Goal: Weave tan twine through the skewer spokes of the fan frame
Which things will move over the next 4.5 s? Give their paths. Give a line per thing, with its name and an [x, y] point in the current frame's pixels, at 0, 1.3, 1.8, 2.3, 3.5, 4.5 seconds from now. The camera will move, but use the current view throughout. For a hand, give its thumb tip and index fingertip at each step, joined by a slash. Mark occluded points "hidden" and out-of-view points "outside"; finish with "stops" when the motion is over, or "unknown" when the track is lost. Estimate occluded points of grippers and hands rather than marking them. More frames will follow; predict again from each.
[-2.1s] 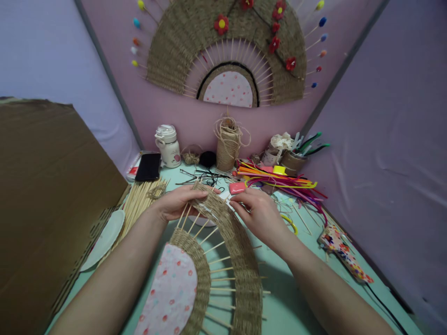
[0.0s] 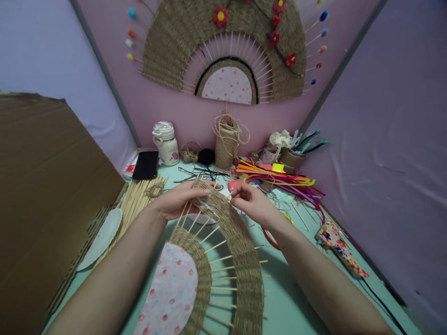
right hand: [232, 201]/[233, 198] [231, 200]/[236, 190] [232, 198]/[238, 188] [231, 200]/[238, 190] [228, 202]/[235, 190] [251, 196]/[247, 200]

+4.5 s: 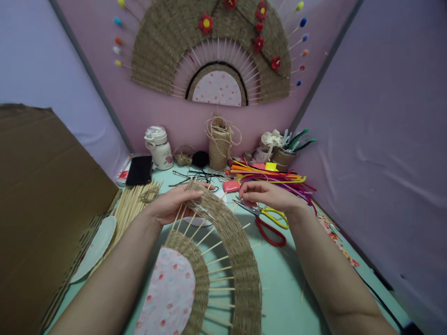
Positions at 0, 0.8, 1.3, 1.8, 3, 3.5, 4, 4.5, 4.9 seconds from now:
twine-woven skewer fan frame: [202, 272] [202, 273] [202, 282] hidden [204, 279] [203, 281] [201, 286] [200, 291] [194, 289]
tan twine strand: [230, 200] [232, 215] [235, 218] [242, 225] [245, 229] [246, 228] [245, 232] [243, 238] [241, 229]
left hand: [204, 193]/[211, 187] [202, 194]/[209, 189] [171, 191]/[207, 195] unknown
right hand: [244, 196]/[241, 200] [244, 218]/[233, 223] [248, 224]/[236, 224] [255, 237]/[245, 230] [257, 237]/[251, 240] [259, 232]/[251, 236] [259, 237]/[250, 240] [251, 247]/[245, 249] [252, 234]/[245, 236]

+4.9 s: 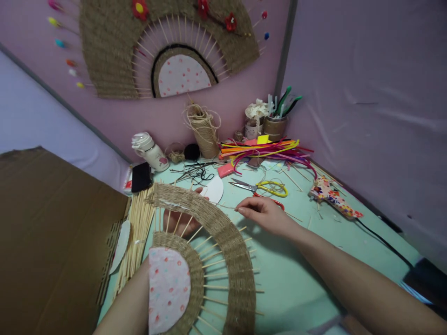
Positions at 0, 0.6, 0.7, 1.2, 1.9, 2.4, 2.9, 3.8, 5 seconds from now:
tan twine strand: [230, 207] [227, 199] [228, 198] [208, 195] [205, 191] [207, 198] [210, 199] [223, 213] [236, 223]
right hand: [239, 210]/[236, 213] [242, 202]/[240, 205] [242, 198]/[241, 203] [214, 196]/[211, 192] [209, 192]/[212, 195] [212, 199]/[211, 204] [215, 203]/[216, 203] [231, 218]/[224, 216] [247, 228]/[240, 227]

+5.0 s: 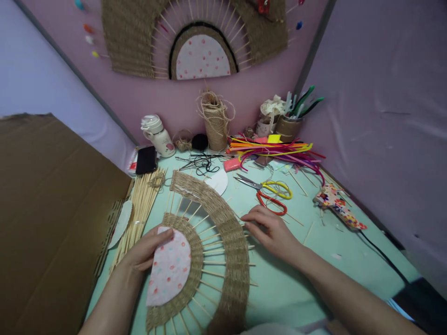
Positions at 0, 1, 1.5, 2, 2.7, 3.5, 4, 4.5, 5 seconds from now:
twine-woven skewer fan frame: hidden [194, 238] [199, 244] [198, 238] [199, 236] [193, 226] [193, 226] [187, 216] [181, 210]
tan twine strand: [238, 217] [226, 179] [227, 188] [232, 184] [234, 185] [234, 185] [235, 188] [232, 189] [229, 193]
right hand: [249, 223]/[241, 221] [231, 179]/[227, 185] [231, 192]/[228, 193] [241, 183]/[236, 187] [239, 181]/[237, 184] [241, 187]/[237, 192] [243, 181]/[235, 190] [240, 182]/[233, 190] [236, 197]/[234, 198]

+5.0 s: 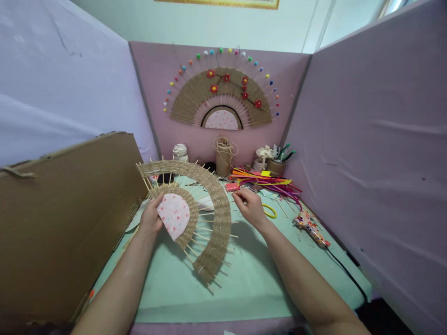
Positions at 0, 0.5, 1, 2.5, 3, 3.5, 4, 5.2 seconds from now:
twine-woven skewer fan frame: [192, 207] [193, 206] [190, 203] [196, 196] [197, 189] [202, 182] stops
tan twine strand: [230, 194] [234, 195] [231, 196] [239, 198] [246, 194] [254, 192] [263, 192] [259, 204]
left hand: [166, 195]/[169, 192] [165, 195]/[170, 191] [162, 195]/[166, 191] [178, 201]/[180, 194] [185, 205]/[185, 196] [193, 200]/[193, 192] [203, 199]/[202, 192] [200, 199]/[199, 191]
right hand: [234, 195]/[233, 199] [238, 192]/[231, 198] [235, 195]/[232, 201] [240, 197]/[238, 202] [250, 189]/[243, 195] [259, 195]/[255, 198] [268, 194]/[263, 195] [262, 203]/[259, 208]

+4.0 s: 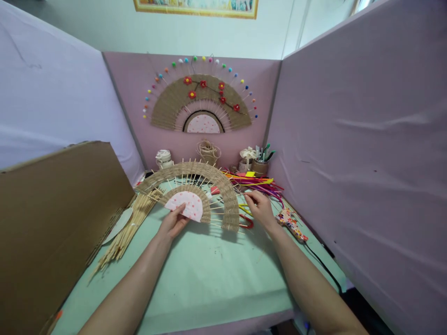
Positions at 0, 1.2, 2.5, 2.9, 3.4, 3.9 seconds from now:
twine-woven skewer fan frame: [190, 188] [187, 189] [193, 182] [188, 182] [184, 183] [181, 183]
tan twine strand: [241, 194] [238, 206] [250, 199] [246, 201] [242, 202] [240, 200]
left hand: [185, 205]/[184, 197] [182, 205]/[181, 197] [188, 199]/[185, 192] [185, 198]/[183, 193] [182, 198]/[179, 192] [181, 198]/[176, 192]
right hand: [246, 195]/[242, 196] [240, 205]/[238, 209] [257, 195]/[248, 199] [251, 199]/[245, 204] [247, 203]/[245, 205] [245, 203]/[245, 199]

